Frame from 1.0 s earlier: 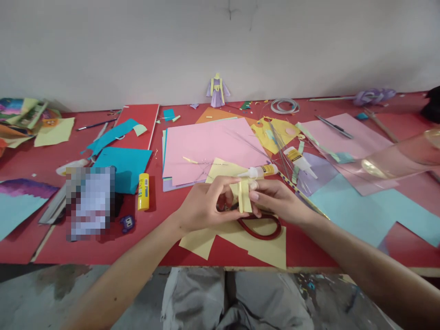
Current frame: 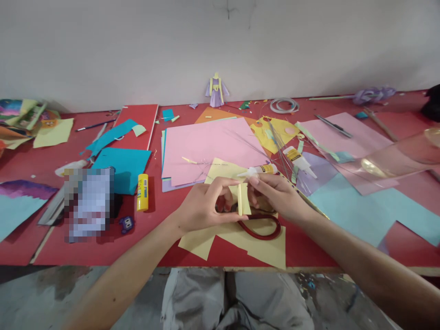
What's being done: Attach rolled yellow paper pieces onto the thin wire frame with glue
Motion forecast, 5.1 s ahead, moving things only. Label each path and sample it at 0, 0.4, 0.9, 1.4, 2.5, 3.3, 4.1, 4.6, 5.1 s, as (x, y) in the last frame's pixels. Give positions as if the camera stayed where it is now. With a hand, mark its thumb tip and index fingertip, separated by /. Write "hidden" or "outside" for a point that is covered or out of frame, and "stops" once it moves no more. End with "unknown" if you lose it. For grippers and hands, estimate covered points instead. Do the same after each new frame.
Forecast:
white glue bottle with yellow label: (261, 171) (261, 171) (262, 173) (266, 168) (270, 170) (280, 172) (284, 170) (277, 175) (279, 176)
right hand: (248, 178)/(253, 199) (247, 180)/(240, 175) (250, 176)/(247, 170) (256, 166)/(252, 175) (266, 163)/(265, 163) (277, 161)/(273, 168) (284, 157)/(278, 165) (276, 168)/(268, 171) (278, 169)/(270, 172)

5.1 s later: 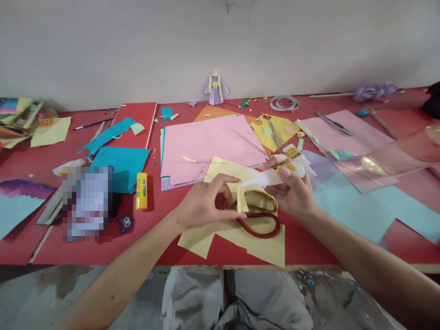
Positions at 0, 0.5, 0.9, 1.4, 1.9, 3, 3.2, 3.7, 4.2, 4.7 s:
small rolled yellow paper piece: (241, 200) (241, 199) (241, 199) (240, 198) (240, 197) (239, 195) (238, 194) stops
white glue bottle with yellow label: (278, 174) (279, 174) (280, 174) (278, 178) (280, 183) (279, 181) (278, 188) (275, 186) (276, 187) (277, 189)
left hand: (247, 219)/(239, 183) (246, 218)/(238, 183) (246, 217)/(238, 182) (245, 217)/(238, 182) (245, 217)/(238, 182) (245, 215)/(235, 181) (244, 213)/(234, 180) (243, 212)/(232, 178) stops
right hand: (277, 167)/(269, 170) (277, 166)/(269, 169) (278, 167)/(270, 170) (276, 173)/(267, 174) (275, 179)/(266, 178) (277, 179)/(267, 176) (275, 184)/(263, 182) (270, 184)/(262, 182) (275, 184)/(264, 182) (275, 189)/(262, 184)

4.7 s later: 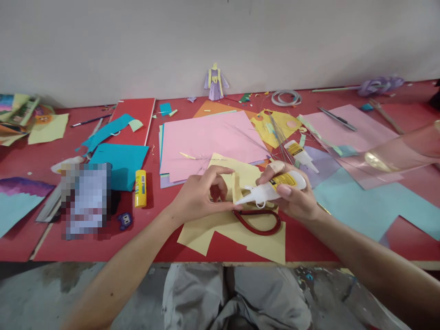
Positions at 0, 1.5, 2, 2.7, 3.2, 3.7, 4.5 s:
white glue bottle with yellow label: (278, 186) (274, 185) (278, 174) (273, 180) (279, 178) (273, 198) (274, 193)
left hand: (240, 208)/(232, 174) (241, 209)/(231, 174) (243, 214)/(237, 179) (242, 210)/(234, 176) (241, 208)/(234, 175) (236, 200)/(233, 178) (234, 198)/(232, 178)
right hand: (276, 186)/(263, 181) (273, 181)/(260, 180) (277, 168)/(268, 167) (271, 177)/(261, 177) (286, 168)/(269, 171) (257, 202)/(261, 190) (260, 193)/(261, 190)

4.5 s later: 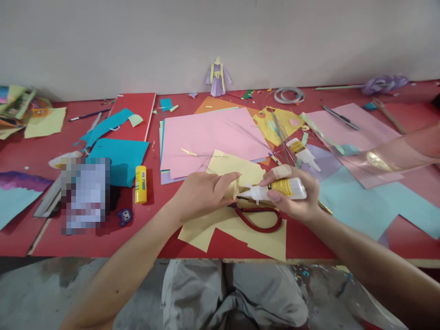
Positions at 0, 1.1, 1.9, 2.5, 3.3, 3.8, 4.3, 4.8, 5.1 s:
small rolled yellow paper piece: (236, 189) (239, 190) (238, 187) (239, 184) (237, 182) (240, 184) (243, 190) stops
white glue bottle with yellow label: (278, 190) (279, 179) (289, 156) (259, 156) stops
left hand: (236, 195)/(234, 175) (240, 200)/(236, 176) (241, 203)/(235, 173) (243, 206)/(234, 170) (242, 204)/(233, 168) (246, 207)/(234, 168) (248, 213)/(239, 173) (249, 212)/(241, 175) (248, 209)/(241, 175)
right hand: (263, 190)/(265, 188) (269, 177)/(264, 177) (273, 165)/(284, 148) (259, 162)/(247, 154) (260, 161)/(254, 156) (252, 171)/(248, 174) (247, 181)/(252, 193) (248, 183)/(255, 192) (247, 183)/(255, 191)

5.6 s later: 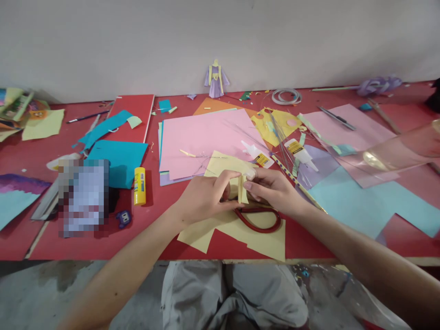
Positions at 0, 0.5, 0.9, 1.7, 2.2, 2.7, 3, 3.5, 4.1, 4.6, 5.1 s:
right hand: (241, 185)/(252, 191) (238, 186)/(249, 192) (239, 184)/(247, 193) (237, 190)/(241, 189) (236, 192)/(239, 196) (237, 190)/(241, 195) stops

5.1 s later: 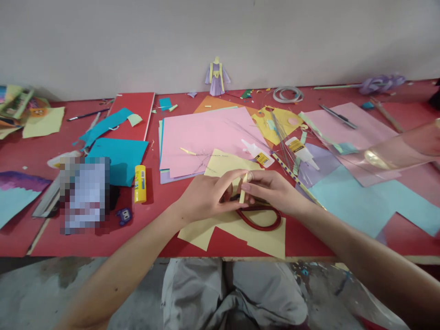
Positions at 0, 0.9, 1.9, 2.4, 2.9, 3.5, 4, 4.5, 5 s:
right hand: (239, 186)/(243, 194) (239, 187)/(244, 196) (238, 192)/(244, 199) (236, 195)/(245, 201) (236, 200)/(242, 201) (236, 197)/(243, 201) (235, 196)/(244, 201) (237, 194)/(245, 202) (244, 180)/(248, 200)

